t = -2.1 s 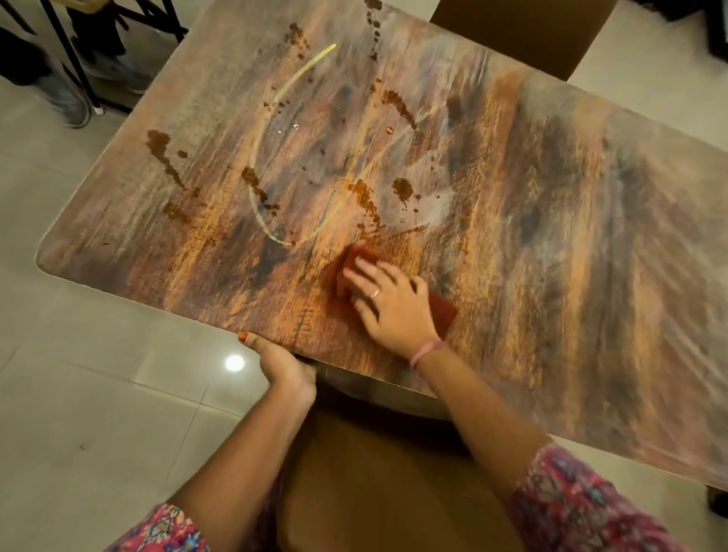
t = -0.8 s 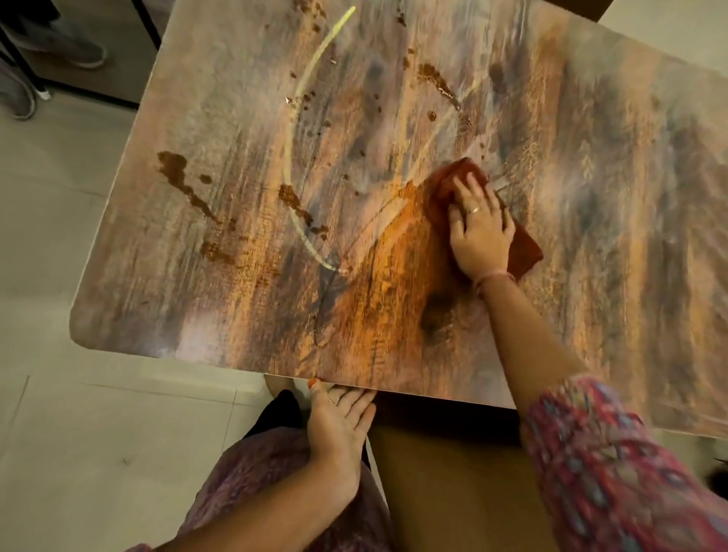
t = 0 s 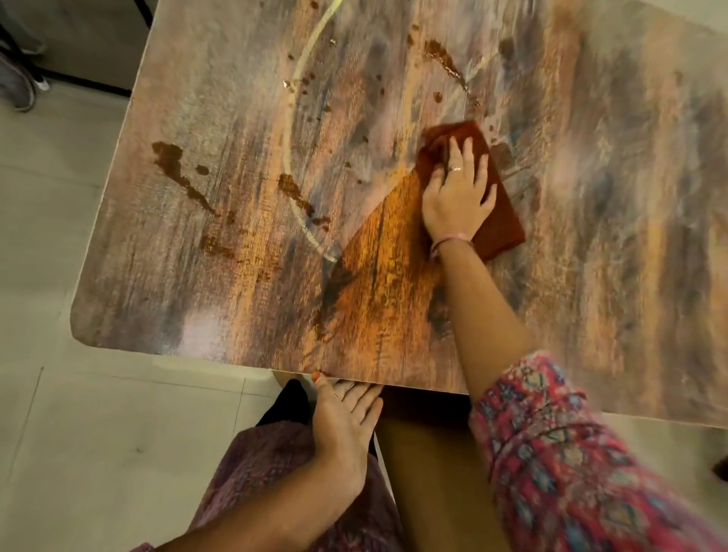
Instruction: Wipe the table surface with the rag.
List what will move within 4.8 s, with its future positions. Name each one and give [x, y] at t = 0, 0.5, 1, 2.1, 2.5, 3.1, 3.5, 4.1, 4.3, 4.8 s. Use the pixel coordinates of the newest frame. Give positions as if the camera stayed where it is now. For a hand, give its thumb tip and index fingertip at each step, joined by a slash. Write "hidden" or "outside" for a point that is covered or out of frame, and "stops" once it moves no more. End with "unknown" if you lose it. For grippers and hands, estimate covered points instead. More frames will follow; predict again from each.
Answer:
dark red folded rag: [470, 191] [557, 282] [483, 227] [412, 219] [504, 105] [470, 113] [381, 221] [480, 75] [431, 102] [451, 81]
left hand: [318, 372]/[356, 376] [305, 374]/[346, 378] [434, 347]/[431, 361] [424, 315]/[437, 289] [425, 312]/[437, 288] [422, 313]/[439, 289] [424, 312]/[439, 294] [417, 315]/[439, 298] [409, 263]/[424, 259] [408, 204]/[417, 184]
right hand: [436, 170]/[450, 139] [529, 270]/[536, 237] [449, 237]/[439, 200] [387, 240]/[359, 214] [477, 80]/[496, 52] [446, 95]/[447, 63] [358, 246]/[330, 220] [458, 46]/[477, 26] [395, 103]/[391, 70] [423, 73]/[423, 44]

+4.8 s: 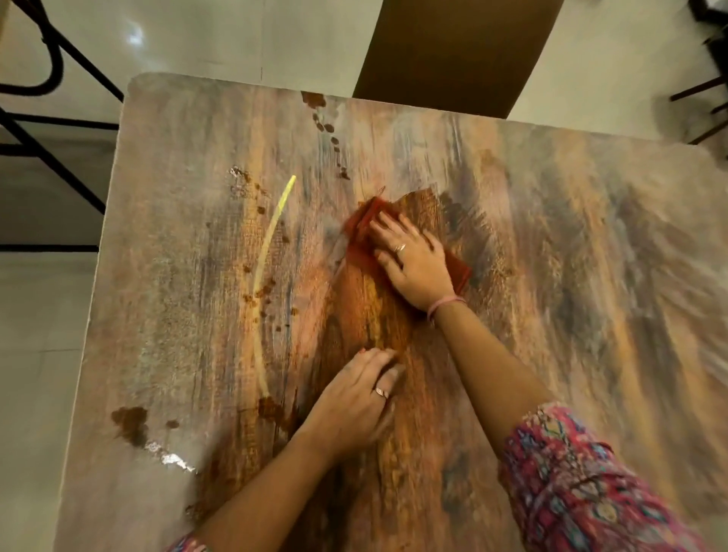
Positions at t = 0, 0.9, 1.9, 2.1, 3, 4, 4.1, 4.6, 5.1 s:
dark red folded rag: [406, 254] [492, 158] [425, 235] [425, 238] [404, 220] [382, 226] [369, 189] [351, 137] [361, 158]
left hand: [397, 400]/[399, 366] [403, 338]/[388, 303] stops
right hand: [378, 252]/[372, 223] [475, 136]/[479, 116] [397, 241]/[399, 204] [402, 244]/[405, 207] [384, 234]/[383, 196] [367, 242]/[359, 206] [352, 205]/[347, 170] [334, 149]/[328, 117] [332, 164]/[330, 128]

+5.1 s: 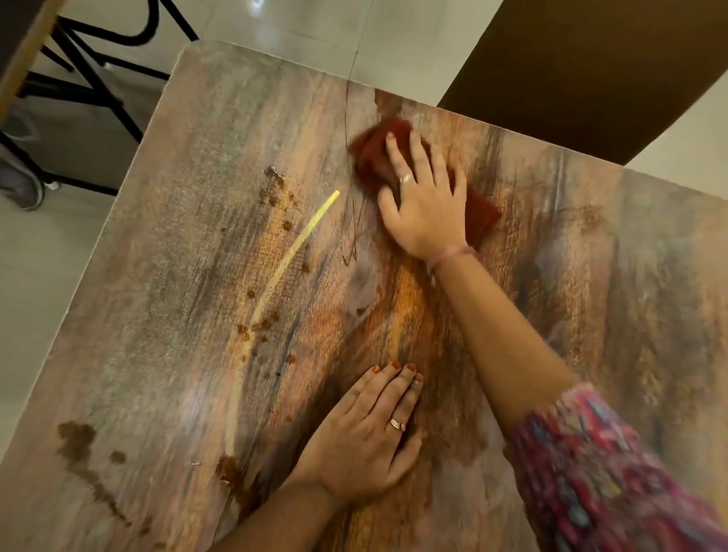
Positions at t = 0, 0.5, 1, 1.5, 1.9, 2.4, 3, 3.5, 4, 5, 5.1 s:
dark red folded rag: [423, 189] [445, 262] [436, 192] [424, 148] [430, 308] [399, 219] [395, 211] [395, 171] [403, 181] [369, 225] [313, 298]
left hand: [418, 434]/[412, 379] [418, 434]/[412, 379] [415, 436]/[410, 379] [416, 434]/[409, 381] [416, 435]/[409, 389] [417, 433]/[410, 378] [418, 435]/[410, 379] [419, 435]/[411, 378] [417, 433]/[410, 377] [417, 433]/[412, 387] [417, 433]/[407, 393]
right hand: [385, 190]/[395, 144] [397, 259]/[414, 219] [399, 174]/[406, 141] [389, 119]/[397, 92] [394, 310]/[374, 279] [365, 216]/[347, 183] [348, 217]/[342, 175] [353, 161]/[351, 123] [359, 171]/[359, 132] [320, 226]/[311, 184] [284, 322]/[248, 291]

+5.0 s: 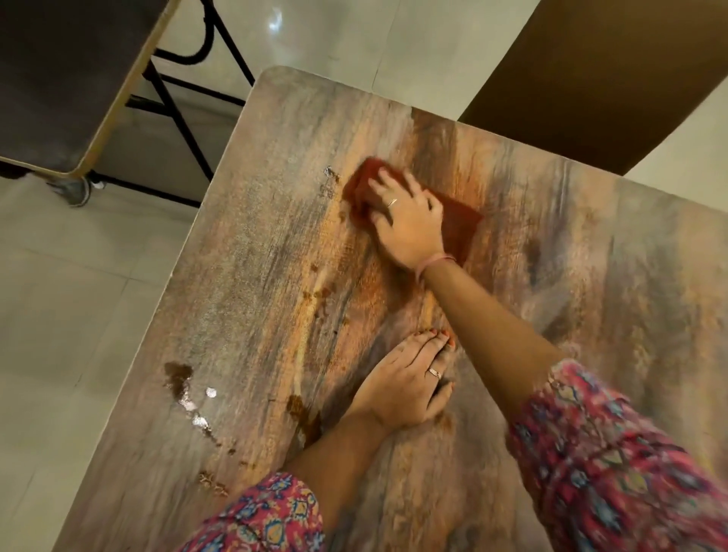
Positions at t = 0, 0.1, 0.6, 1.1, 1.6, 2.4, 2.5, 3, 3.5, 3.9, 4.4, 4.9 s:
dark red folded rag: [411, 214] [367, 270] [414, 155] [453, 154] [431, 203] [372, 411] [402, 347] [307, 405] [216, 541] outside [220, 551] outside
left hand: [450, 381]/[445, 346] [450, 381]/[441, 351] [451, 377]/[447, 342] [449, 377]/[447, 340] [448, 380]/[446, 343] [185, 416]/[152, 378] [156, 405]/[123, 378] [121, 396]/[143, 404] [119, 399]/[147, 413] [115, 407]/[141, 435] [112, 408]/[140, 437] [107, 408]/[137, 439]
right hand: [372, 214]/[365, 180] [344, 288]/[315, 263] [377, 152]/[375, 120] [417, 142]/[420, 114] [395, 208]/[387, 177] [343, 439]/[315, 400] [369, 356]/[357, 313] [282, 412]/[270, 365] outside/[175, 492] [56, 550]/[90, 483] [184, 518]/[234, 476] [355, 523]/[400, 499]

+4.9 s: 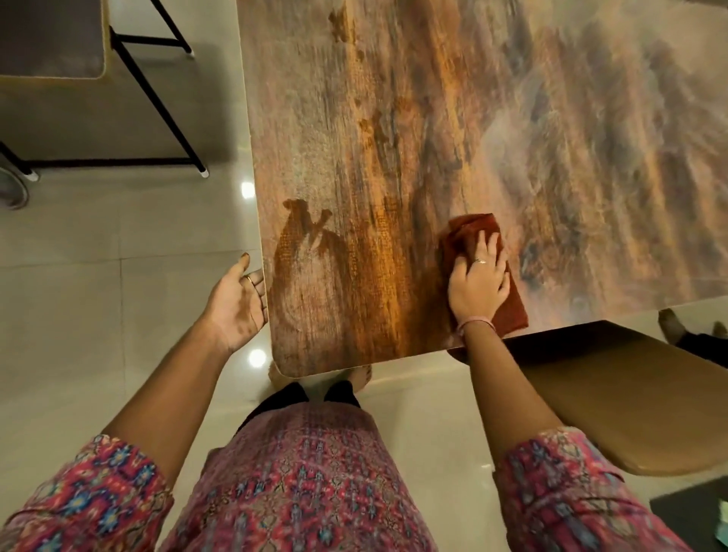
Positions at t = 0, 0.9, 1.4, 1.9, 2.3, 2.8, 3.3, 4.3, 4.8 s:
dark red folded rag: [485, 280] [312, 265] [320, 208] [366, 333] [323, 225] [335, 322] [341, 136] [335, 241] [339, 146]
left hand: [248, 257]/[284, 269] [226, 258]/[286, 273] [227, 261]/[286, 273] [235, 253]/[288, 263] [232, 254]/[289, 265] [228, 220]/[286, 240] [255, 198]/[284, 213] [256, 168]/[282, 181] [258, 171]/[278, 180]
right hand: [462, 259]/[485, 234] [283, 271]/[271, 232] [292, 211]/[277, 178] [330, 329]/[335, 306] [286, 212]/[274, 184] [294, 335]/[275, 302] [311, 108]/[312, 83] [308, 227]/[297, 198] [304, 113]/[304, 97]

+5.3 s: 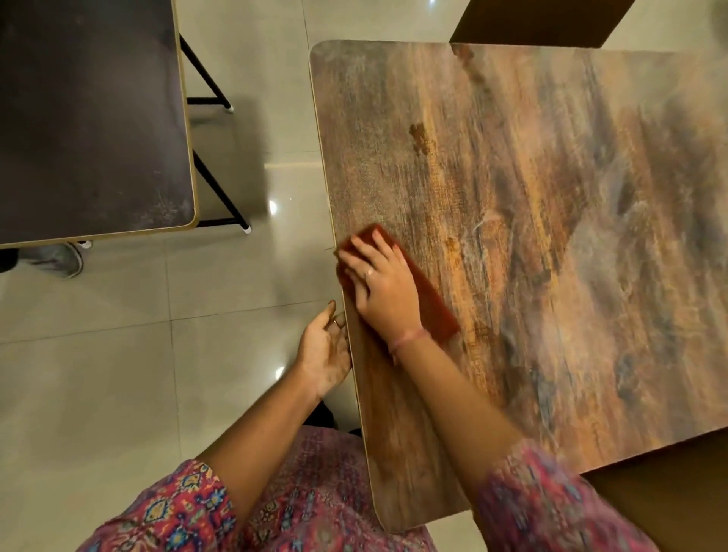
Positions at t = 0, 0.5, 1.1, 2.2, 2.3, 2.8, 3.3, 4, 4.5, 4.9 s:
dark red folded rag: [397, 290] [418, 426] [401, 203] [442, 365] [444, 346] [431, 318] [456, 278] [468, 226] [426, 217] [430, 396]
left hand: [338, 302]/[367, 308] [316, 277]/[351, 286] [325, 268]/[343, 271] [328, 217]/[350, 242] [329, 217]/[346, 248] [327, 216]/[342, 250] [328, 215]/[335, 251] [327, 214]/[337, 251] [326, 215]/[341, 250] [327, 212]/[343, 245]
right hand: [356, 272]/[342, 251] [371, 417]/[354, 391] [361, 176]/[354, 157] [401, 345]/[393, 318] [403, 321]/[396, 295] [385, 310]/[373, 279] [414, 270]/[401, 242] [446, 184]/[450, 166] [394, 182]/[395, 161] [377, 377]/[370, 346]

